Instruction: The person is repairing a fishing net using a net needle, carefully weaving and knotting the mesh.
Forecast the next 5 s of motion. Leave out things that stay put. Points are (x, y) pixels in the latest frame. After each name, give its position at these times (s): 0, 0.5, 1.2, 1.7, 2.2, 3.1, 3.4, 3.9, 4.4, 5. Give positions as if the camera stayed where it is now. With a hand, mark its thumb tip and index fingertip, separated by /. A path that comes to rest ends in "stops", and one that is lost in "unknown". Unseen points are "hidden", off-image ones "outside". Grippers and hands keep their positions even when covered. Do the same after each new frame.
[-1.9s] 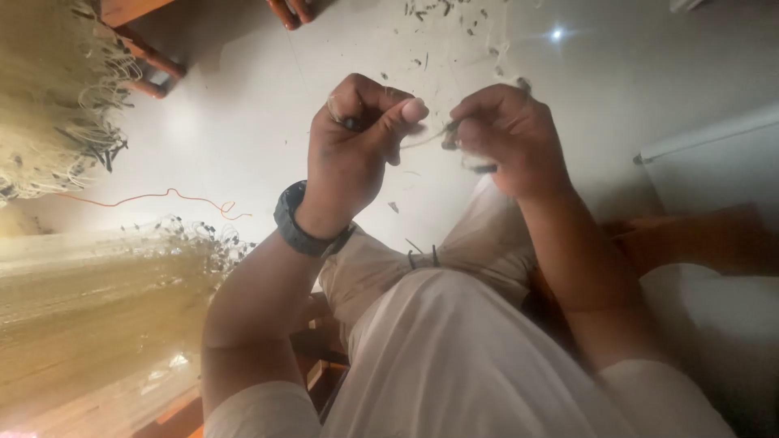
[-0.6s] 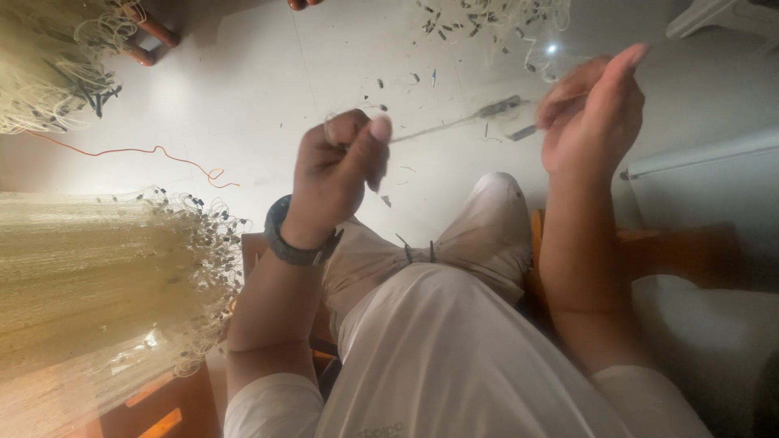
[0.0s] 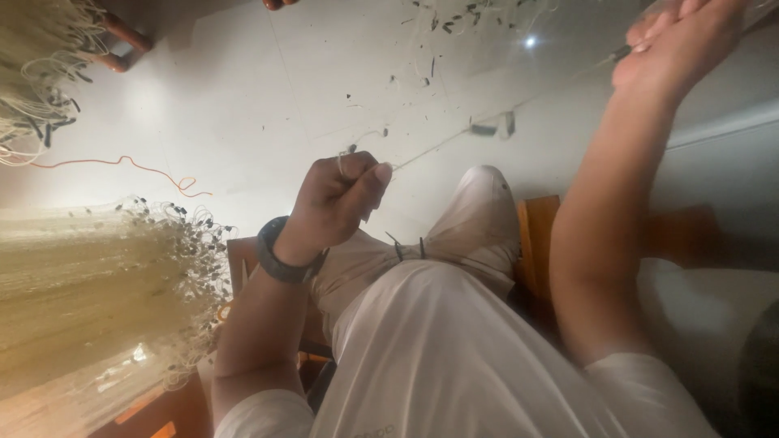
white cord with lead sinkers: (481, 124) (451, 115) (377, 131) (394, 167) (404, 175) (455, 175) (481, 172) (442, 162) (405, 180) (350, 159)
left hand: (381, 169)/(350, 199) (306, 175)/(292, 207) (280, 159)/(291, 156) (266, 188)/(264, 192) (303, 176)/(292, 165) (409, 151)/(424, 142) (448, 113)/(505, 137) (388, 146)/(389, 122) (333, 175)/(335, 159) (228, 204)/(208, 168)
right hand: outside/(700, 28) (702, 66)/(664, 74) (549, 68)/(512, 80) (587, 113)/(556, 120) (628, 143)/(624, 130) (517, 209)/(512, 196) (533, 199)/(524, 196) (498, 149)/(512, 152) (451, 165)/(438, 170) (440, 131)/(428, 113)

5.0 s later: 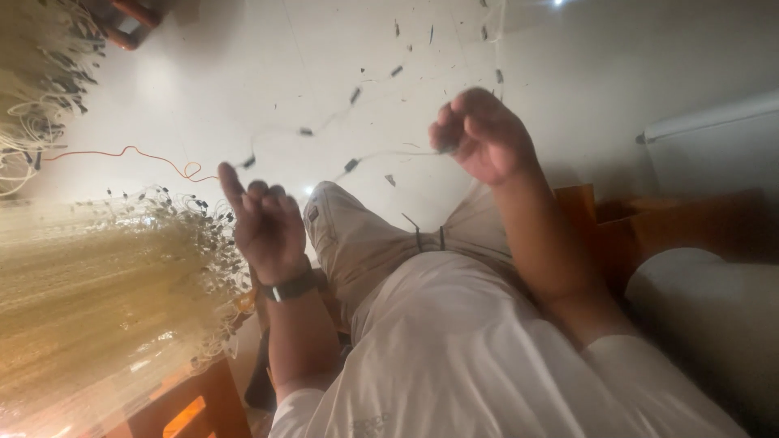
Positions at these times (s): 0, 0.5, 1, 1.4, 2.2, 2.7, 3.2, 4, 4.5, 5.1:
white cord with lead sinkers: (371, 156) (441, 147) (416, 118) (370, 167) (355, 159) (444, 150) (388, 186) (394, 185) (415, 194) (457, 184)
left hand: (246, 205)/(224, 167) (435, 166)/(468, 146) (406, 201)/(413, 173) (265, 239)/(291, 234) (209, 194)/(226, 177) (381, 176)/(415, 150) (323, 221)/(336, 202) (330, 209)/(336, 180) (339, 188)/(359, 163) (418, 126)/(470, 174)
right hand: (469, 123)/(457, 104) (465, 143)/(459, 142) (435, 121)/(404, 148) (430, 103)/(419, 87) (466, 138)/(466, 120) (414, 186)/(403, 178) (437, 160)/(414, 134) (477, 153)/(469, 152) (474, 129)/(462, 155) (498, 163)/(463, 188)

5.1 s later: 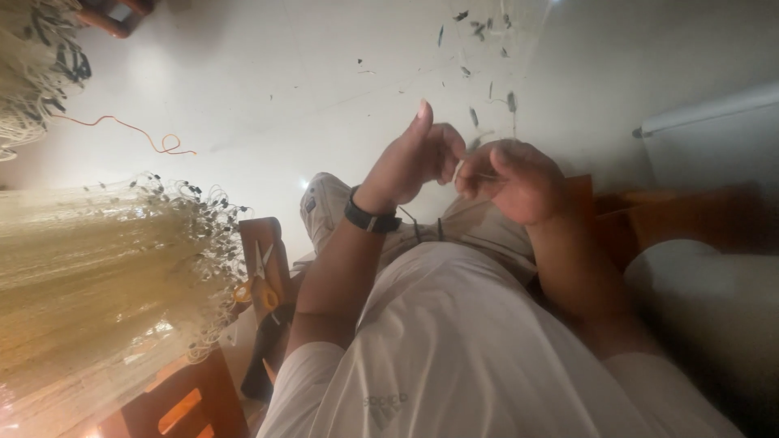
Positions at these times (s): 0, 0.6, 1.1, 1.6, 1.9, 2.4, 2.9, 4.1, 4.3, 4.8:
white cord with lead sinkers: (459, 168) (463, 150) (442, 151) (450, 138) (460, 106) (434, 124) (427, 129) (384, 142) (409, 184) (422, 149)
left hand: (422, 108)/(472, 159) (412, 152)/(428, 133) (385, 169)/(387, 149) (408, 103)/(404, 111) (426, 109)/(422, 116) (395, 123)/(392, 122) (386, 137)/(383, 116) (159, 228)/(183, 223) (337, 172)/(371, 181) (316, 188)/(339, 179)
right hand: (501, 147)/(465, 172) (525, 137)/(479, 137) (508, 169)/(487, 142) (483, 113)/(472, 119) (505, 71)/(508, 89) (473, 125)/(462, 116) (455, 155)/(452, 143) (544, 7)/(519, 15) (474, 146)/(437, 149) (515, 76)/(491, 76)

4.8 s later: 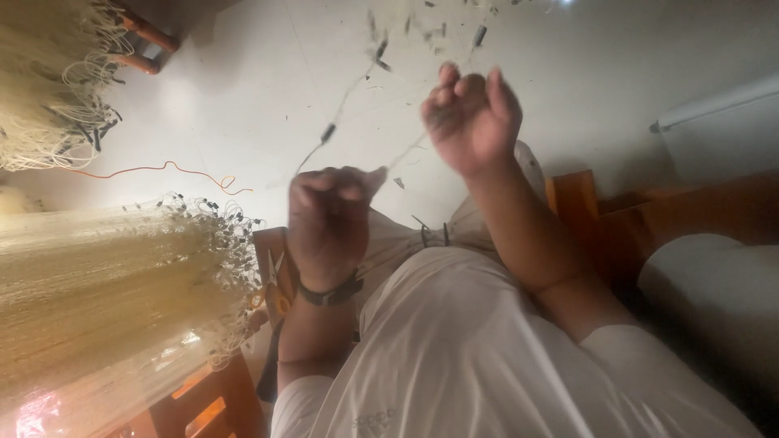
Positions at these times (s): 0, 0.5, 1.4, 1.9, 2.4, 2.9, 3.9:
white cord with lead sinkers: (405, 153) (402, 151) (387, 135) (370, 151) (364, 171) (359, 172) (466, 51)
left hand: (307, 195)/(327, 185) (290, 138)/(295, 121) (255, 145)/(261, 134) (236, 170)/(240, 161) (229, 179)/(232, 172) (225, 181)/(227, 172) (471, 64)/(457, 40)
right hand: (494, 78)/(469, 80) (492, 82)/(458, 100) (500, 55)/(476, 60) (443, 80)/(459, 77) (432, 101)/(443, 103) (443, 100)/(427, 108) (453, 81)/(445, 54)

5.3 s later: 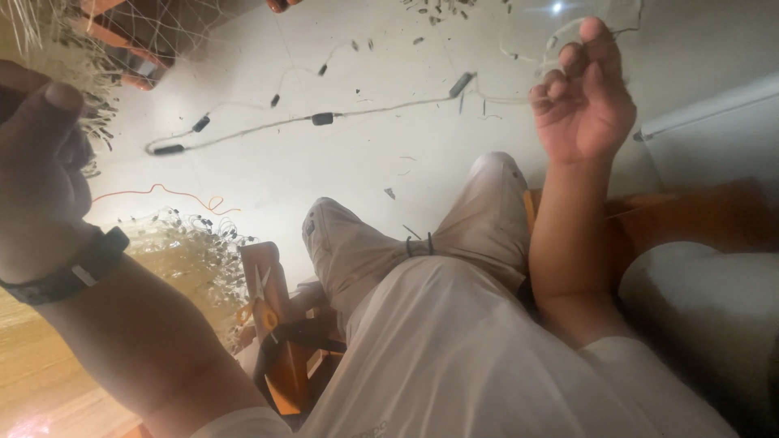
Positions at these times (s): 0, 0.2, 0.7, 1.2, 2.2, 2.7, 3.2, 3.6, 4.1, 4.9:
white cord with lead sinkers: (353, 114) (351, 107) (474, 78) (441, 64) (467, 99) (421, 129) (376, 131) (419, 123) (491, 47) (444, 108)
left hand: (73, 95)/(55, 115) (121, 69)/(87, 76) (415, 95)/(410, 92) (435, 89)/(426, 99) (399, 180)/(374, 161) (356, 153)/(386, 136) (235, 207)/(230, 188) (315, 121)/(320, 118) (461, 83)/(439, 72) (432, 225)/(432, 229)
right hand: (589, 71)/(586, 31) (577, 98)/(593, 31) (461, 125)/(442, 83) (478, 99)/(443, 72) (483, 90)/(484, 46) (475, 114)/(457, 89) outside (567, 64)/(541, 23) (452, 87)/(447, 56) (477, 87)/(471, 50)

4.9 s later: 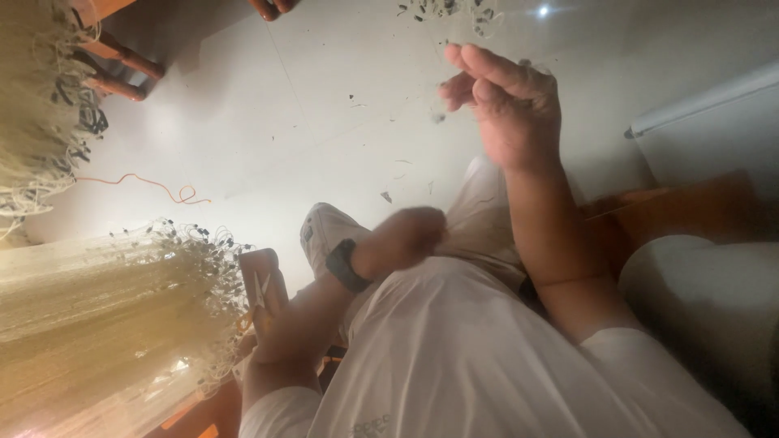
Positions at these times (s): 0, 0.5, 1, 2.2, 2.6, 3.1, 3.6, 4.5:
white cord with lead sinkers: (442, 116) (453, 84) (401, 187) (420, 133) (429, 130) (420, 178) (407, 155) (439, 148)
left hand: (432, 232)/(432, 236) (398, 140)/(470, 152) (334, 163)/(350, 147) (330, 129)/(329, 127) (351, 137)/(349, 140) (336, 155)/(344, 155) (331, 147)/(330, 144) (388, 131)/(404, 139)
right hand: (477, 95)/(470, 58) (519, 106)/(470, 91) (457, 146)/(432, 150) (560, 129)/(523, 120) (555, 124)/(529, 116) (543, 148)/(511, 152) (517, 159)/(518, 149) (467, 172)/(466, 150)

